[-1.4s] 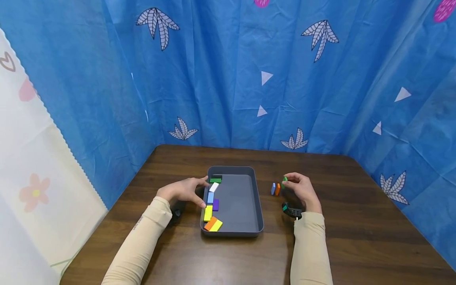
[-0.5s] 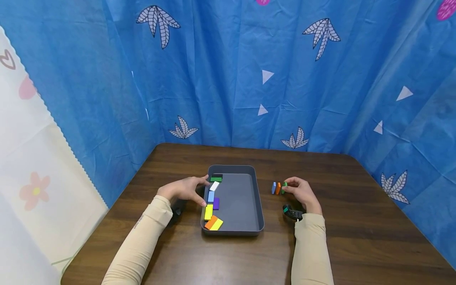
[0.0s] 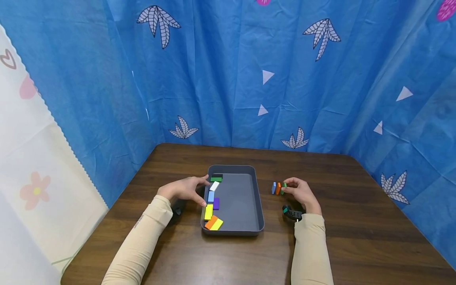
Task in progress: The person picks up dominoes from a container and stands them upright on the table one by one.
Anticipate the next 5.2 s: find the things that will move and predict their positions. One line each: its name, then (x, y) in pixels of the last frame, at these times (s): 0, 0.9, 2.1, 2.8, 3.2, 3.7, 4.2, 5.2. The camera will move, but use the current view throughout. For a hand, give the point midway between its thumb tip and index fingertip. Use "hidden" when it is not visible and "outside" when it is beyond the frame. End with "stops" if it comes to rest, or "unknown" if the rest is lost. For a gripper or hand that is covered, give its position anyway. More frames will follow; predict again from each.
right hand: (284, 187) (283, 188) (261, 164) (220, 184) (215, 192) (213, 202) stops

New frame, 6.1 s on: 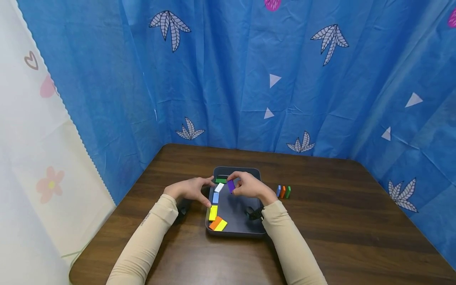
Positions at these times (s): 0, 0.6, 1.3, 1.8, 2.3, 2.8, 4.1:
purple domino: (232, 186) (239, 185) (246, 179) (258, 173) (281, 169) (295, 168) (299, 182)
right hand: (229, 188) (237, 187) (241, 182) (254, 174) (278, 169) (294, 168) (299, 182)

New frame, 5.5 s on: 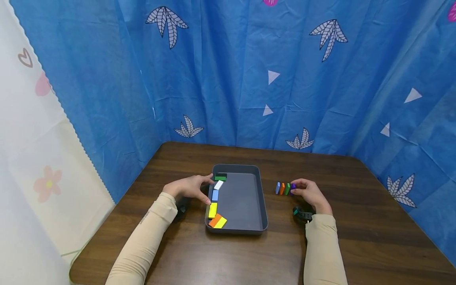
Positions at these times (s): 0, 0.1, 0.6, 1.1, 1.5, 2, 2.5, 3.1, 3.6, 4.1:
right hand: (293, 188) (293, 188) (292, 189) (293, 189) (294, 189) (299, 180) (293, 168) (276, 164) (247, 169) (224, 181)

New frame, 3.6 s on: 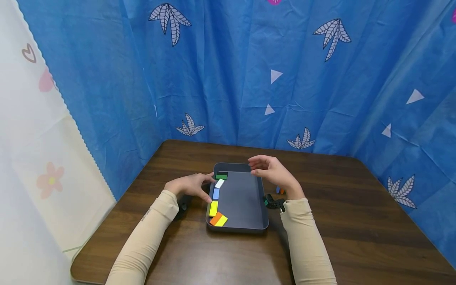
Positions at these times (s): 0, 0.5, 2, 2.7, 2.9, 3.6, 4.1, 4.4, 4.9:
right hand: (249, 168) (226, 179) (217, 195) (216, 196) (216, 196) (215, 194) (216, 192) stops

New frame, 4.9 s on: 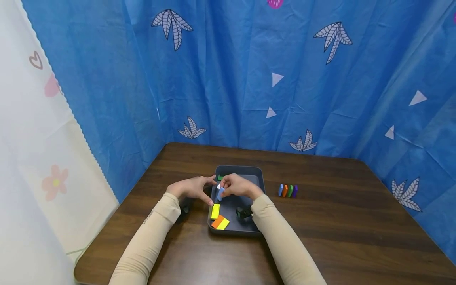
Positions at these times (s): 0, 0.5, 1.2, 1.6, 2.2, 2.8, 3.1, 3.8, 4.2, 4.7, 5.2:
light blue domino: (220, 194) (224, 186) (240, 173) (253, 169) (283, 167) (300, 174) (303, 178) (303, 187) (302, 189) stops
right hand: (220, 194) (224, 187) (239, 172) (253, 168) (283, 165) (300, 171) (304, 175) (304, 184) (303, 186) stops

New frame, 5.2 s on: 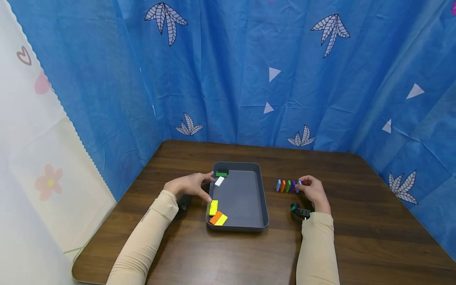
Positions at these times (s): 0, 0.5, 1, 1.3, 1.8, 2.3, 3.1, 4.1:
right hand: (300, 184) (299, 185) (300, 182) (303, 181) (302, 181) (304, 175) (272, 156) (226, 170)

